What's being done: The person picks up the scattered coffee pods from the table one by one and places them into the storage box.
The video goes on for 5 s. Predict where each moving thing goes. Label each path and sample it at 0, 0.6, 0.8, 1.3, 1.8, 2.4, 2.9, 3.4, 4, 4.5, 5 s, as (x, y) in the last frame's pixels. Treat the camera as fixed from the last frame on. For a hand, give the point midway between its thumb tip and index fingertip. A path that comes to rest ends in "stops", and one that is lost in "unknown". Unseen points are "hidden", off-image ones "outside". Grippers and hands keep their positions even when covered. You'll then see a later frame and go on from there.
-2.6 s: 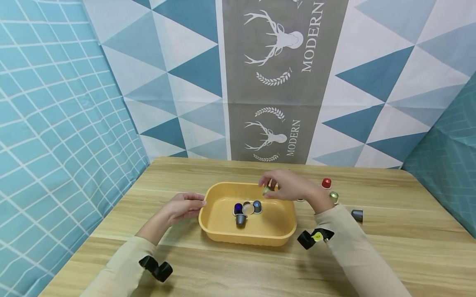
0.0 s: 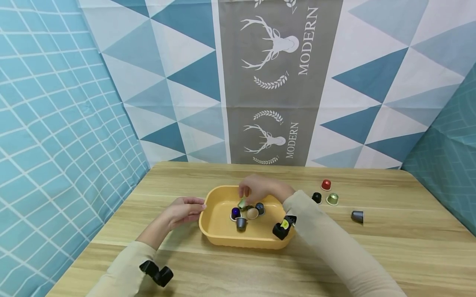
right hand: (240, 203) (250, 202) (254, 202) (263, 199) (278, 196) (297, 199) (315, 201) (330, 204) (343, 210) (349, 213) (352, 220)

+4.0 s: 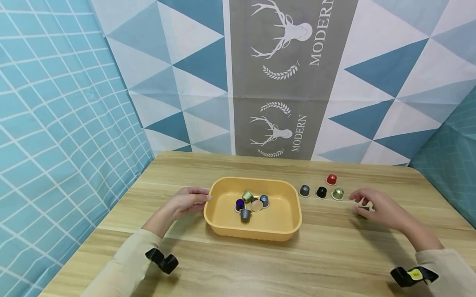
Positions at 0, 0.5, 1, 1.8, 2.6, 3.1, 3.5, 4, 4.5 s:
dark gray coffee pod: (363, 210) (363, 210) (366, 211) (354, 205) (340, 199) (333, 195) (326, 192) (322, 190) (317, 188)
right hand: (350, 206) (356, 210) (358, 216) (343, 208) (331, 202) (323, 198) (316, 194) (312, 193) (306, 191)

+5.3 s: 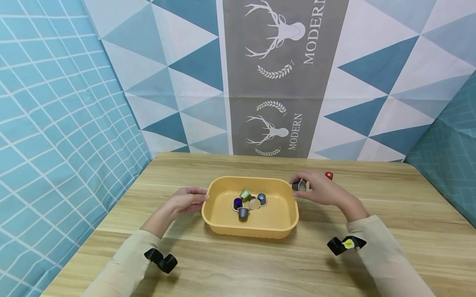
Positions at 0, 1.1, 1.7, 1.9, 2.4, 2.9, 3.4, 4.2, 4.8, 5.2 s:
dark gray coffee pod: (299, 186) (275, 183) (260, 182) (255, 183) (247, 190) (244, 206) stops
right hand: (289, 191) (265, 189) (252, 189) (248, 189) (240, 194) (239, 197) (244, 196) (264, 188) (285, 184) (297, 183)

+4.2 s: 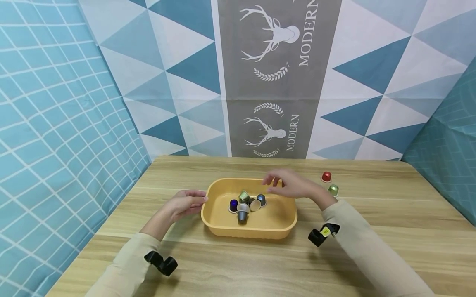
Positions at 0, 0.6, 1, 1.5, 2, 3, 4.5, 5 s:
right hand: (262, 189) (283, 185) (295, 183) (312, 182) (319, 183) (328, 189) stops

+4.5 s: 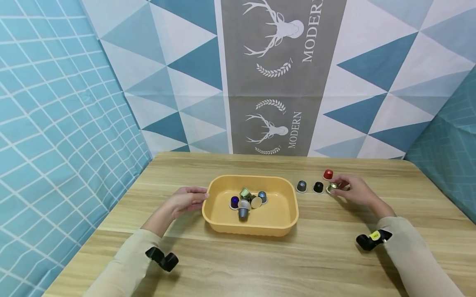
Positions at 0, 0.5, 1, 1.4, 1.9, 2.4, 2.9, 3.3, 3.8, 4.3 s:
light green coffee pod: (332, 188) (330, 186) (328, 183) (323, 181) (317, 180) (311, 181) (304, 179) (297, 181) (288, 181) (276, 182)
right hand: (329, 189) (326, 187) (324, 184) (319, 182) (312, 181) (305, 183) (298, 182) (290, 183) (283, 184) (270, 186)

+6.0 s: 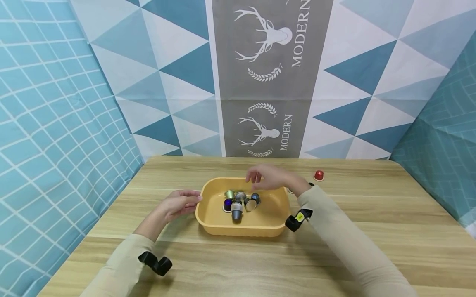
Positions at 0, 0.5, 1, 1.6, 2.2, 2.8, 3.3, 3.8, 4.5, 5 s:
right hand: (246, 187) (268, 176) (286, 174) (299, 178) (305, 185) (304, 188) (305, 189) (305, 189) (302, 186) (299, 185)

